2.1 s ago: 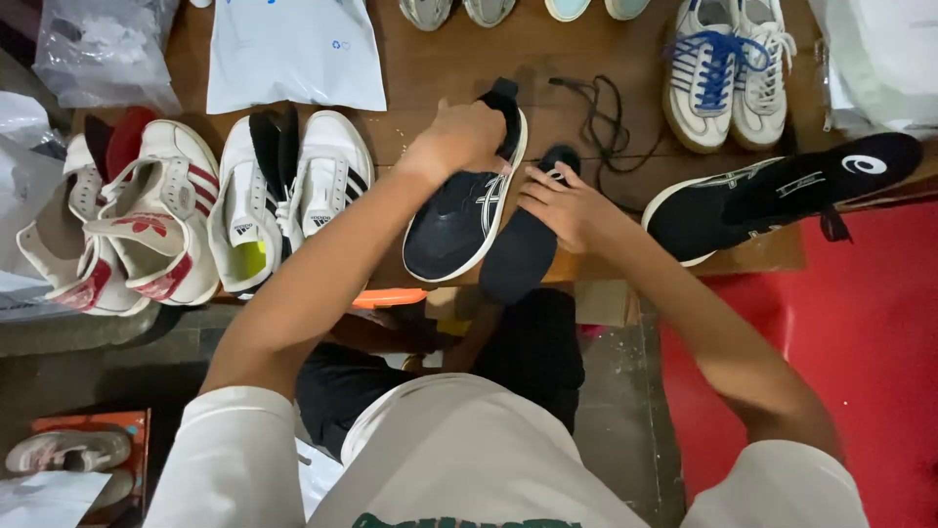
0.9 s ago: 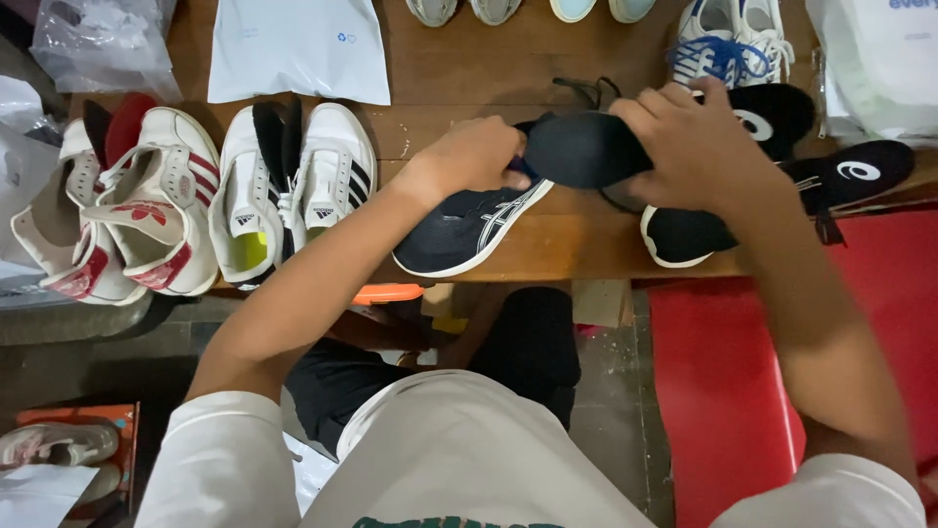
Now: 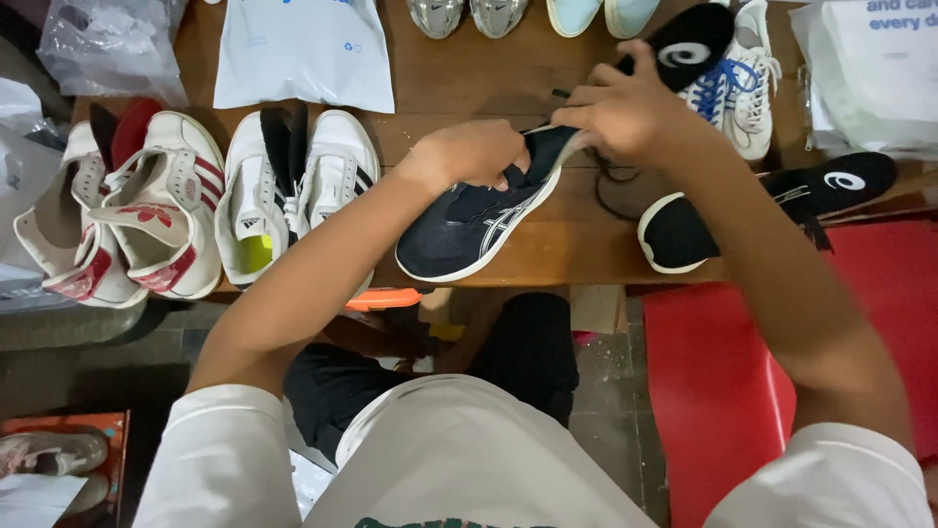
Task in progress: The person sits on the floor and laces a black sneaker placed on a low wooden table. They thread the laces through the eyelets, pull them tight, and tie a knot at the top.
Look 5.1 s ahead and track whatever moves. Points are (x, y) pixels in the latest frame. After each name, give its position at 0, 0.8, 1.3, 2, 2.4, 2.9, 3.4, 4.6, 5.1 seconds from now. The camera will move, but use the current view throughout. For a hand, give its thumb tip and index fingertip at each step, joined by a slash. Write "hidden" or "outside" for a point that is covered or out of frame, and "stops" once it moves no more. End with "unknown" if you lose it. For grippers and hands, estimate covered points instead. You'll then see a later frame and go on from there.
black sneaker with white sole: (481, 208) (496, 221) (504, 213) (512, 216) (516, 220) (509, 220) (514, 213) (516, 217) (508, 215)
black insole with white logo: (630, 88) (596, 147) (585, 145) hidden hidden hidden hidden hidden hidden
left hand: (500, 187)/(525, 172) (512, 180)/(526, 180) (518, 188)/(522, 188) (527, 195)/(536, 193) (521, 196)/(531, 196) (529, 195)/(535, 194) (471, 275)/(463, 187) (464, 272)/(455, 196) (470, 269)/(456, 195)
right hand: (575, 139)/(557, 125) (544, 200)/(538, 177) (556, 189)/(552, 155) (538, 197)/(544, 187) (552, 205)/(547, 180) (552, 213)/(542, 179) (552, 207)/(545, 190) (556, 202)/(564, 205) (547, 208)/(558, 206)

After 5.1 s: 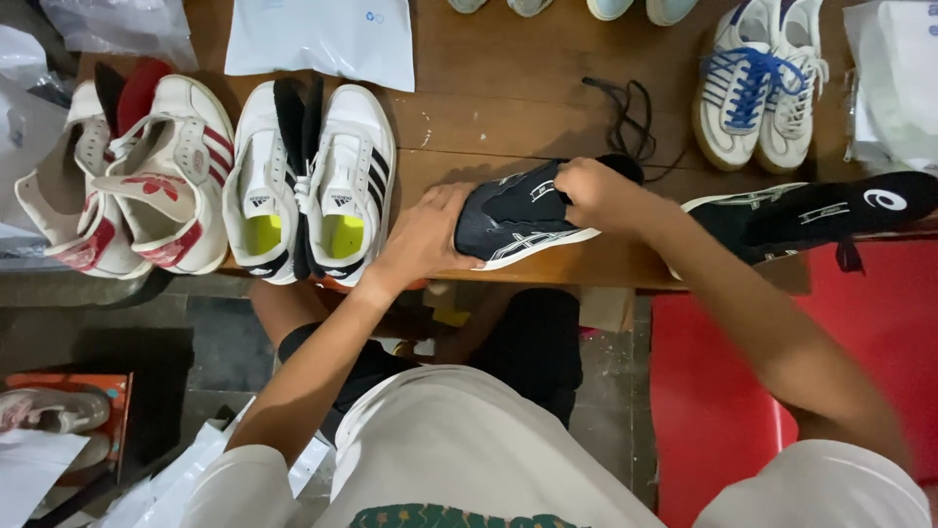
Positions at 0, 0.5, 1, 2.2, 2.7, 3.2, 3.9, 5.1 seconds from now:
black sneaker with white sole: (528, 211) (533, 208) (531, 209) (509, 217) stops
black insole with white logo: hidden (603, 177) hidden hidden hidden hidden (534, 160) hidden
left hand: (484, 265)/(475, 187) (483, 266)/(475, 186) (484, 265)/(477, 186) (519, 145)/(524, 127) (508, 143)/(513, 133) (530, 141)/(543, 109) (521, 146)/(518, 117) (505, 137)/(500, 134)
right hand: (568, 206)/(581, 205) (623, 164)/(622, 144) (587, 173)/(598, 179) (537, 144)/(549, 119) (540, 149)/(546, 117) (523, 190)/(527, 156) (551, 195)/(535, 201) (524, 133)/(535, 150)

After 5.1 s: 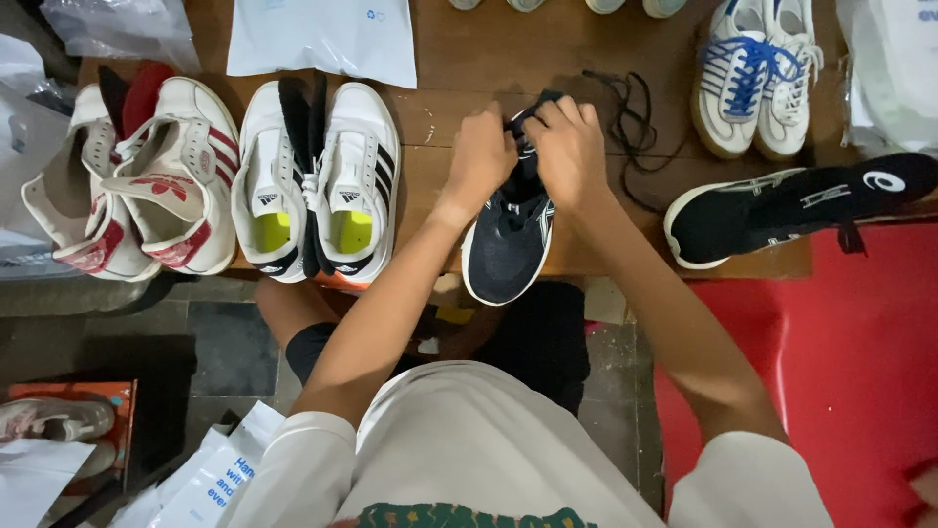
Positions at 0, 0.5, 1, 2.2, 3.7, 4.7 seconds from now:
left hand: (507, 129)/(501, 126) (519, 142)/(516, 127) (504, 146)/(504, 129) (507, 163)/(509, 159) (500, 157)/(499, 170) (498, 171)/(493, 172)
right hand: (526, 123)/(537, 141) (544, 135)/(555, 150) (527, 148)/(526, 141) (546, 138)/(543, 157) (532, 151)/(534, 160) (535, 165)/(538, 155)

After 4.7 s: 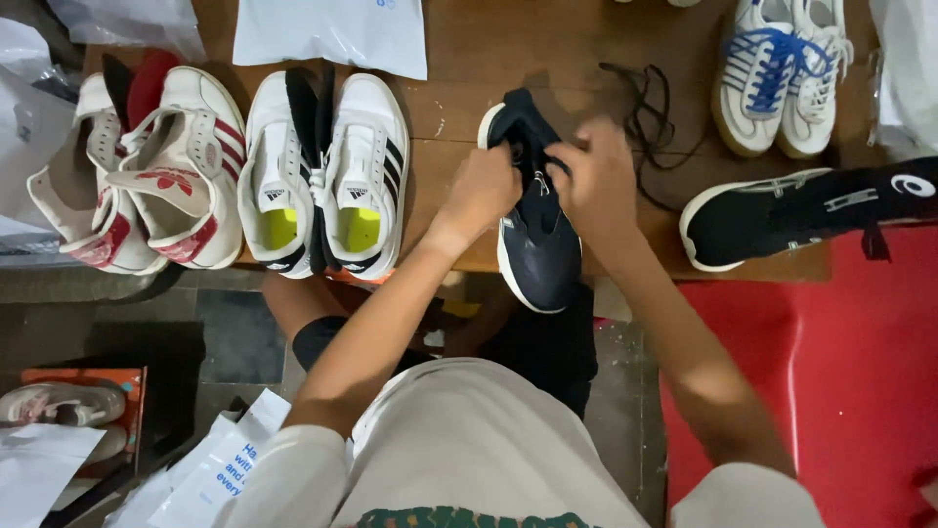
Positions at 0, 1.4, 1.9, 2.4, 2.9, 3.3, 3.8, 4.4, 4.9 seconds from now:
black sneaker with white sole: (532, 205) (524, 201) (522, 202) (540, 190) (550, 184) (550, 193) (552, 187) (543, 173) (519, 174)
left hand: (511, 170)/(505, 171) (496, 175)/(504, 157) (492, 178)/(500, 159) (502, 182)/(505, 159) (503, 186)/(504, 159) (506, 181)/(510, 158) (521, 161)/(518, 156) (525, 111)/(529, 126) (489, 116)/(502, 100)
right hand: (549, 164)/(553, 155) (513, 186)/(518, 163) (511, 183)/(519, 153) (531, 144)/(530, 152) (545, 113)/(530, 134) (544, 152)/(528, 154) (570, 179)/(548, 177) (538, 120)/(539, 116) (570, 141)/(563, 117)

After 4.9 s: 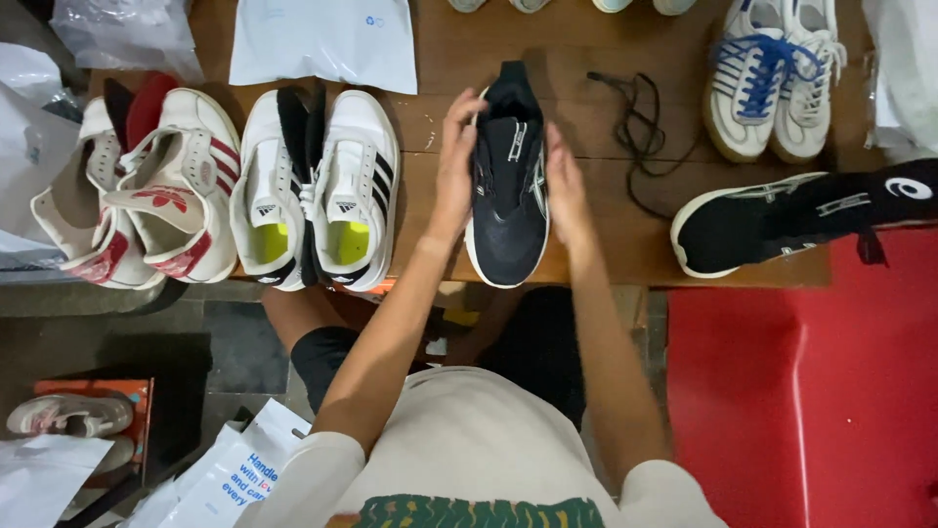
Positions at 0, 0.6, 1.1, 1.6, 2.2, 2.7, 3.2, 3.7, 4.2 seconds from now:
black sneaker with white sole: (507, 182) (513, 144) stops
black shoelace: (639, 135) (639, 135) (639, 135) (620, 161) (612, 173) (584, 206) (584, 192) (570, 186) (552, 191)
left hand: (473, 126)/(487, 110) (487, 120)/(480, 87) (459, 133)/(472, 105) (466, 138)/(476, 109) (462, 173)/(462, 144) (541, 242)/(548, 232) (498, 223)/(508, 222) (488, 218)/(494, 209) (436, 203)/(442, 188)
right hand: (557, 148)/(552, 124) (541, 125)/(550, 94) (575, 136)/(566, 116) (563, 196)/(559, 169) (576, 199)/(584, 186) (570, 207)/(571, 201) (510, 218)/(504, 220) (500, 224)/(505, 222) (524, 221)/(534, 207)

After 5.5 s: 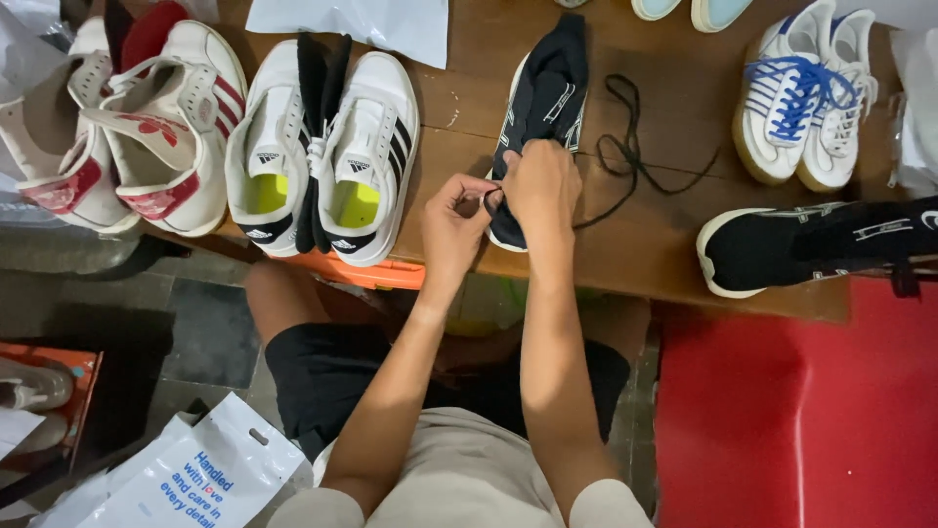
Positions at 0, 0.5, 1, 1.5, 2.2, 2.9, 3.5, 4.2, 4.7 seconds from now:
black sneaker with white sole: (542, 126) (519, 160) (532, 157) (530, 157) (529, 157) (533, 153) (538, 145) (528, 150) (528, 152)
left hand: (507, 191)/(500, 189) (485, 200)/(471, 200) (514, 189)/(498, 192) (480, 186)/(477, 180) (489, 197)/(474, 171) (493, 202)/(478, 176) (503, 201)/(495, 182) (496, 196)/(488, 203) (497, 198)/(491, 203)
right hand: (510, 156)/(522, 166) (501, 193)/(496, 204) (528, 185)/(524, 192) (516, 186)/(510, 191) (517, 187)/(504, 191) (515, 195)/(508, 196) (511, 198)/(508, 197) (516, 188)/(511, 185) (510, 188)/(510, 190)

